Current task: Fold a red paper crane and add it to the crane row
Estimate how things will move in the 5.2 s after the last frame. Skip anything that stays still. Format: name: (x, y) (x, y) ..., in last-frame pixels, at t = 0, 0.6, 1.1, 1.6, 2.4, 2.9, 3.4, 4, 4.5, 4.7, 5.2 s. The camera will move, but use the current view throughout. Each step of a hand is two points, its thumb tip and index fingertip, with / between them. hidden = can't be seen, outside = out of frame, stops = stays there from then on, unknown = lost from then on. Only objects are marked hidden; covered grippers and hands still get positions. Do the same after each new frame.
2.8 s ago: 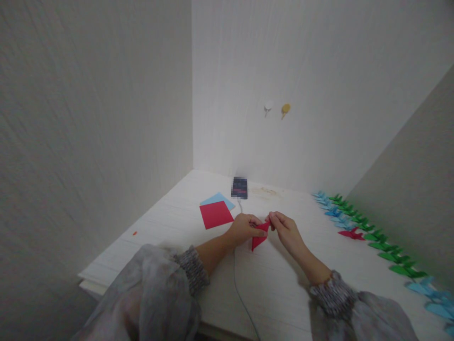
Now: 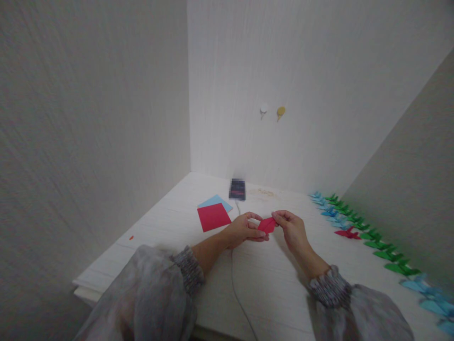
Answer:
red origami paper: (267, 225) (271, 222) (269, 224) (268, 220) (258, 225) (258, 227) (261, 224) (256, 225) (256, 223) (256, 222) (259, 232)
left hand: (265, 235)/(262, 220) (263, 229)/(263, 223) (263, 233)/(261, 222) (259, 226)/(254, 214) (265, 227)/(264, 225) (261, 215)/(264, 226) (264, 227)/(262, 231) (263, 227)/(261, 231) (263, 229)/(260, 221) (263, 228)/(256, 214) (264, 232)/(259, 224)
right hand: (273, 213)/(273, 215) (279, 210)/(280, 211) (276, 211)/(277, 213) (277, 211)/(279, 208) (269, 216)/(270, 213) (269, 214)/(271, 211) (274, 213)/(272, 211) (264, 217)/(266, 229) (265, 216)/(268, 229) (265, 216)/(268, 228) (260, 224)/(260, 230)

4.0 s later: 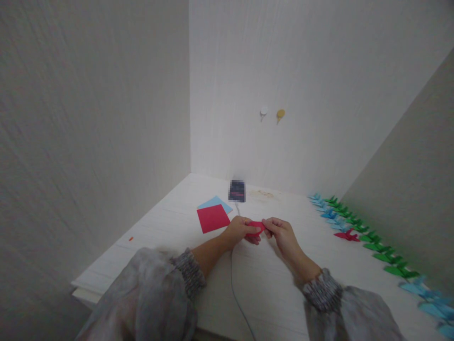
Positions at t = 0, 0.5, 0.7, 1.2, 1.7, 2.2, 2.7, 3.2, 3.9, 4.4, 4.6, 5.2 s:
red origami paper: (256, 227) (256, 225) (256, 224) (258, 234) (258, 234) (261, 241) (264, 237) (260, 239) stops
left hand: (263, 229)/(260, 233) (263, 231)/(260, 223) (263, 231)/(256, 216) (264, 234)/(259, 226) (262, 234)/(256, 221) (262, 233)/(256, 225) (260, 234)/(257, 230) (255, 238)/(258, 238) (254, 241)/(258, 243) (255, 242)/(259, 243) (261, 243)/(259, 245) (256, 243)/(257, 237)
right hand: (264, 219)/(266, 231) (265, 218)/(268, 231) (265, 218)/(267, 230) (260, 226)/(260, 232) (260, 227)/(259, 231) (261, 232)/(260, 235) (267, 240)/(264, 233) (265, 245)/(260, 245) (265, 243)/(264, 247) stops

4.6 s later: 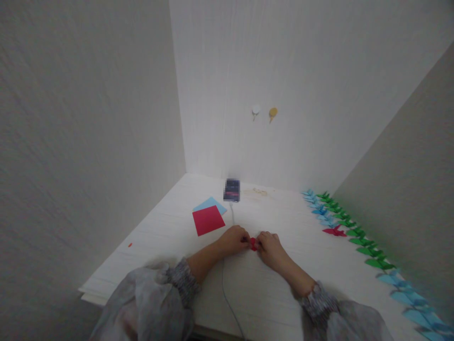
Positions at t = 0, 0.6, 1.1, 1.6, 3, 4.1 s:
red origami paper: (253, 243) (252, 244) (252, 243) (255, 244) (256, 241) (254, 226)
left hand: (253, 246)/(252, 247) (249, 245)/(250, 239) (252, 247)/(249, 241) (251, 246)/(250, 242) (254, 242)/(255, 242) (254, 225)/(256, 229)
right hand: (258, 243)/(256, 247) (257, 245)/(257, 246) (258, 245)/(258, 245) (259, 246)/(259, 245) (260, 245)/(255, 241) (262, 235)/(255, 227)

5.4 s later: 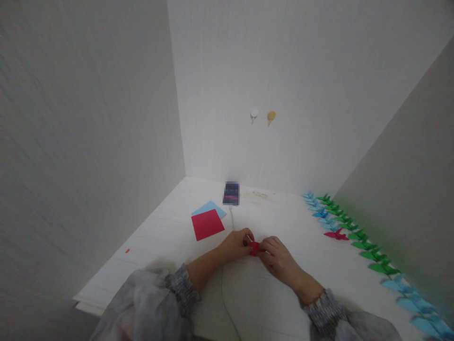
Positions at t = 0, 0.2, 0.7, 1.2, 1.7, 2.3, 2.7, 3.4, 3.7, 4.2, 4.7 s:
left hand: (253, 250)/(254, 241) (252, 250)/(253, 245) (251, 254)/(254, 253) (255, 258)/(257, 257) (256, 257)/(251, 257) (256, 255)/(251, 256) (256, 255)/(254, 248) (252, 258)/(256, 255) (251, 257)/(257, 255) (250, 255)/(257, 255) (250, 267)/(258, 255)
right hand: (259, 254)/(255, 256) (259, 255)/(254, 256) (258, 254)/(253, 256) (260, 252)/(257, 258) (260, 252)/(258, 256) (261, 251)/(256, 254) (262, 251)/(257, 252) (266, 252)/(260, 248) (268, 252)/(261, 248) (262, 252)/(258, 254) (262, 257)/(259, 259)

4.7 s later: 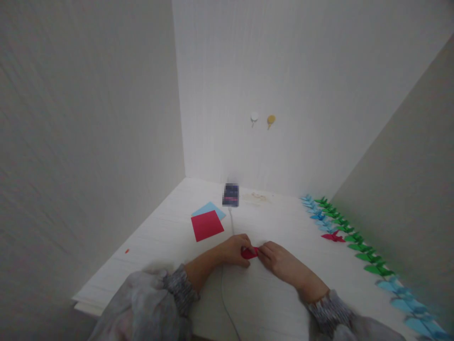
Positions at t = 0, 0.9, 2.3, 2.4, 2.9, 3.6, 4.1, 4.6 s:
red origami paper: (250, 252) (256, 246) (253, 247) (253, 247) (254, 247) (256, 244) stops
left hand: (249, 268)/(256, 256) (254, 246)/(255, 245) (254, 243)/(257, 242) (254, 242)/(257, 242) (256, 240)/(259, 243) (257, 243)/(258, 240) (258, 240)/(257, 241) (252, 231)/(258, 240)
right hand: (260, 257)/(258, 260) (262, 250)/(256, 244) unknown

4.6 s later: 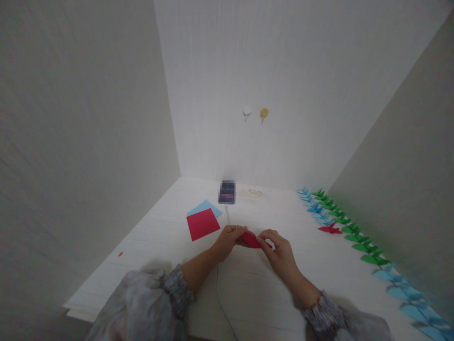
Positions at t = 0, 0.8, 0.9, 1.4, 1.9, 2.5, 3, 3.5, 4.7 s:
red origami paper: (250, 240) (253, 240) (252, 240) (254, 244) (250, 243) (248, 245) (251, 246) (250, 249) (250, 244)
left hand: (248, 228)/(254, 237) (252, 234)/(252, 235) (252, 235)/(252, 236) (253, 237)/(255, 242) (251, 236)/(251, 239) (251, 239)/(252, 242) stops
right hand: (260, 238)/(258, 242) (258, 238)/(255, 240) (257, 238)/(253, 240) (259, 237)/(258, 239) (256, 249)/(253, 243) (255, 248)/(253, 247) (254, 250)/(251, 247) (251, 251)/(251, 249) (256, 243)/(255, 247)

